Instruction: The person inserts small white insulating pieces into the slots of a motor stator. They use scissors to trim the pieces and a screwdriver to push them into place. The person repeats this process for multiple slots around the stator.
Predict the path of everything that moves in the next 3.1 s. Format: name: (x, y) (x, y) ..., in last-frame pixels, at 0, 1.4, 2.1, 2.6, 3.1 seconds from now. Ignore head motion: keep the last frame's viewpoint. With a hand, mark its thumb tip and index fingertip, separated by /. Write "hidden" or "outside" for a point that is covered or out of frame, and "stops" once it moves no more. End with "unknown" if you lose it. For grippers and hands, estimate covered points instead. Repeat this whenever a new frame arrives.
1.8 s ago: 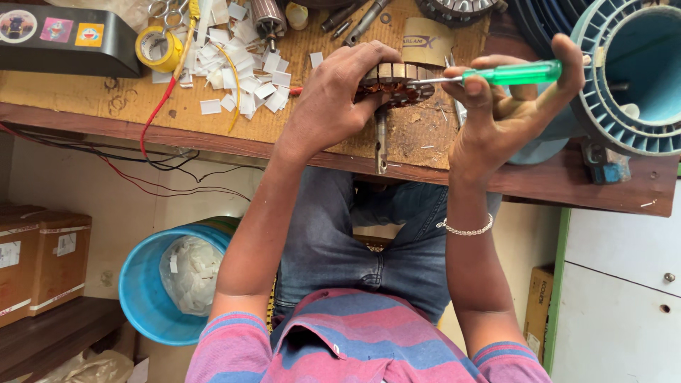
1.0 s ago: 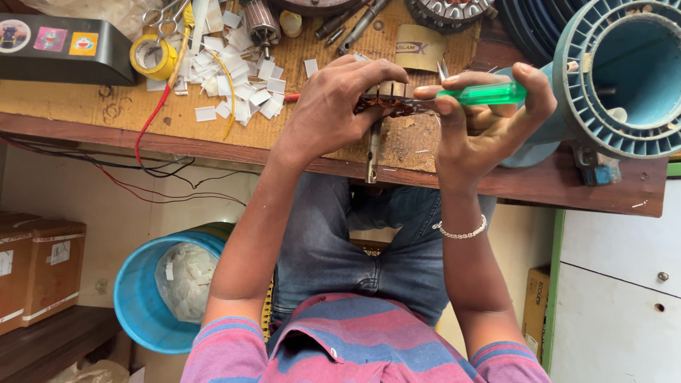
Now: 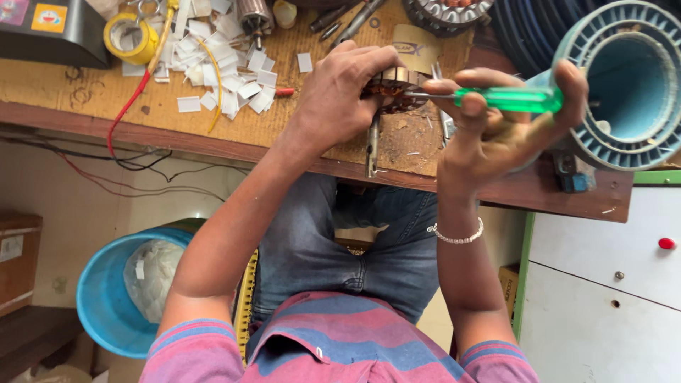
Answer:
copper-wound motor stator on shaft: (394, 89) (399, 89) (395, 83) (406, 93) (408, 94)
green-handled screwdriver: (487, 99) (472, 90) (496, 99) (490, 84) (491, 108)
left hand: (387, 94)/(392, 71) (395, 98)/(393, 65) (390, 92)/(387, 64) (398, 100)/(416, 69) (392, 103)/(421, 80)
right hand: (471, 98)/(558, 80) (448, 90)/(520, 51) (480, 102)/(543, 76) (468, 81)/(528, 54) (464, 97)/(539, 81)

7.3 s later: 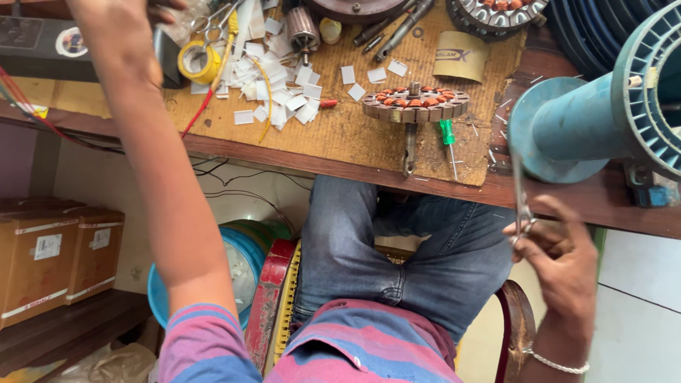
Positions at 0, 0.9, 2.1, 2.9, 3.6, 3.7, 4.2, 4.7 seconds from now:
long steel scissors: (521, 204) (495, 196) (461, 204) (502, 144) (486, 148) stops
small white insulating piece: hidden (441, 165) (470, 167) (452, 187) (434, 201) (432, 204) (423, 239) (409, 228)
right hand: (516, 239)/(536, 201) (450, 253)/(453, 211) (435, 268)/(427, 223) (503, 192)/(523, 183) (435, 205)/(440, 193) (435, 208)/(439, 203) (426, 246)/(429, 239) (415, 226)/(416, 216)

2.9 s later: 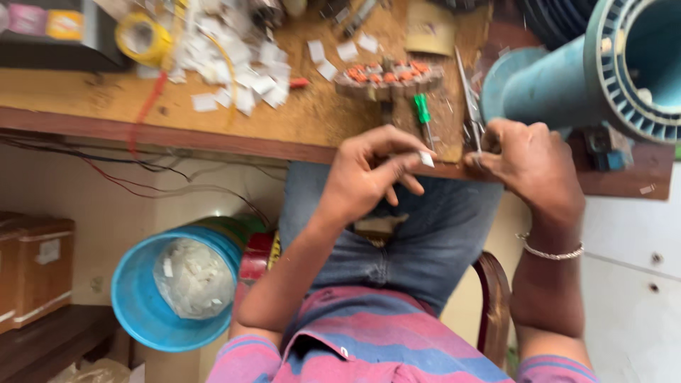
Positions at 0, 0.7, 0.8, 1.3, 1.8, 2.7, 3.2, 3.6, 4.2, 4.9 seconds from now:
small white insulating piece: (427, 159) (410, 175) (407, 178) (401, 214) (386, 204) (405, 186) (395, 197) (395, 209) (379, 202) (377, 205)
left hand: (413, 159)/(420, 149) (397, 175)/(404, 168) (394, 184)/(403, 174) (393, 217)/(393, 213) (382, 204)/(381, 196) (400, 191)/(400, 183) (394, 199)/(394, 191) (390, 210)/(389, 207) (381, 204)/(374, 202) (371, 219)/(376, 200)
right hand: (474, 161)/(492, 151) (410, 179)/(415, 166) (410, 182)/(414, 176) (404, 221)/(407, 213) (392, 201)/(392, 191) (406, 189)/(417, 174) (400, 195)/(406, 192) (392, 212)/(403, 207) (380, 199)/(384, 194) (375, 204)/(381, 197)

